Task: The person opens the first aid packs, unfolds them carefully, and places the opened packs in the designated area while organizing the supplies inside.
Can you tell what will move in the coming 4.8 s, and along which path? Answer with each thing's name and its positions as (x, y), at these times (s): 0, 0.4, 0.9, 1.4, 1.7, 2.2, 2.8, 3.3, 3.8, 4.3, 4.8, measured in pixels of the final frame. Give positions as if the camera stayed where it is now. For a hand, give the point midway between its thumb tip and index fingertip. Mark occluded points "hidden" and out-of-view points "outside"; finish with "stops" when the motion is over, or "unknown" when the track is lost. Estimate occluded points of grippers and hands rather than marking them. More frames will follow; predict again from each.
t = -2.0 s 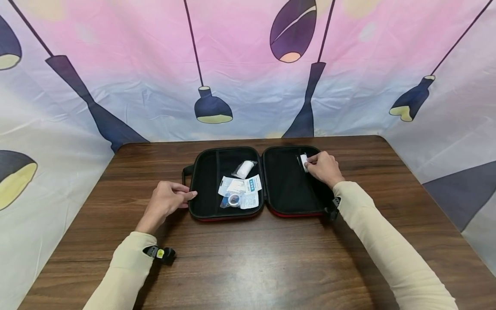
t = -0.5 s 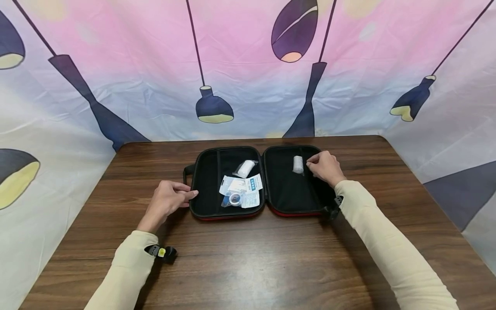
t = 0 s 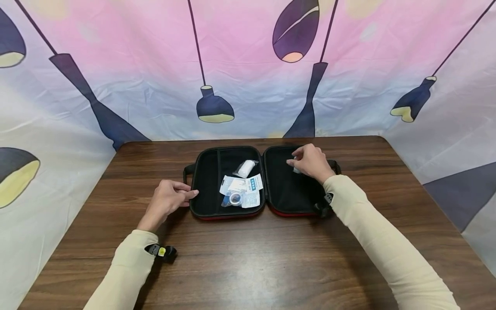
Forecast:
wrapped white gauze roll: (246, 168) (246, 168) (246, 168) (246, 168) (245, 169) (245, 169) (240, 170) (238, 171) (238, 171) (243, 163) (268, 158)
right hand: (284, 157) (258, 161) (242, 162) (240, 166) (239, 168) (240, 169) (240, 167) (236, 168) (235, 171) (242, 163) (268, 160)

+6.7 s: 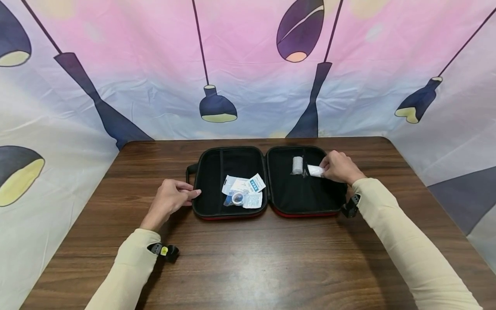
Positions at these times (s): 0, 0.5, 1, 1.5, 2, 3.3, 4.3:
wrapped white gauze roll: (315, 171) (311, 171) (305, 171) (301, 171) stops
right hand: (315, 171) (311, 170) (309, 169) (307, 170) (310, 166) (250, 189) (234, 198)

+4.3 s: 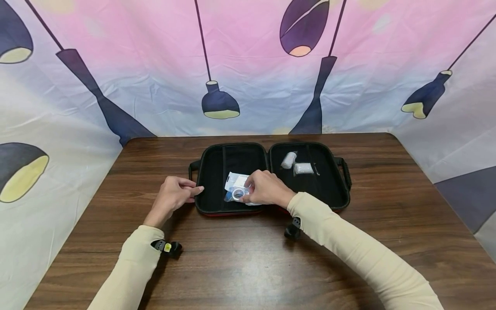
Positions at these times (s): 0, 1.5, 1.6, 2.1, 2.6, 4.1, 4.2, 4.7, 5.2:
tape roll in clear blue bag: (238, 195) (239, 195) (239, 195) (250, 182) (288, 175) (327, 182) (325, 182) (315, 183) (311, 184)
right hand: (237, 195) (237, 196) (238, 196) (251, 184) (289, 176) (329, 185) (327, 185) (319, 186) (317, 184)

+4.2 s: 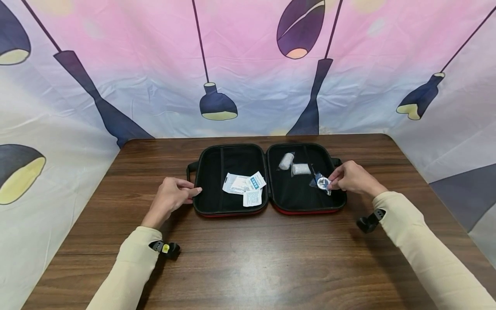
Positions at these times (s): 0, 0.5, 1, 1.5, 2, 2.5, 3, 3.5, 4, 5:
tape roll in clear blue bag: (322, 183) (313, 184) (308, 185) stops
long white dressing packet: (237, 184) (237, 184) (237, 184) (237, 184) (237, 184) (237, 184) (238, 184) (235, 184) (229, 177) (205, 160)
left hand: (190, 188) (190, 188) (191, 188) (191, 188) (189, 184) (206, 183) (218, 189) (216, 186) (206, 177) (181, 162)
right hand: (325, 186) (316, 186) (314, 184) (320, 180) (332, 178) (336, 181) (333, 183) stops

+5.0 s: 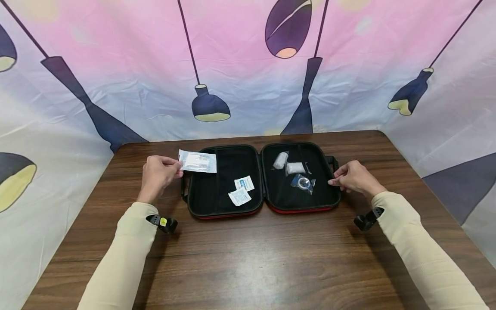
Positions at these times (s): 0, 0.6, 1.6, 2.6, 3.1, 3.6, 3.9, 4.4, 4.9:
long white dressing packet: (198, 162) (199, 161) (222, 162) (227, 164) stops
left hand: (174, 164) (177, 163) (199, 165) (201, 167) (202, 173) (219, 190) (220, 194) stops

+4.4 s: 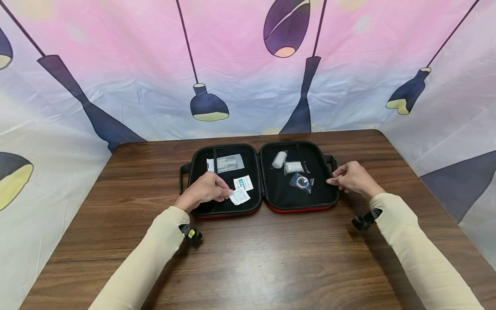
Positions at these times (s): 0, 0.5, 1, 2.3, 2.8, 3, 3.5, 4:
small white wipe sachet: (239, 196) (237, 194) (218, 180) (209, 173) (217, 174) (218, 174) (219, 175) (222, 176)
left hand: (224, 194) (222, 192) (200, 180) (193, 174) (201, 179) (203, 180) (202, 180) (213, 181)

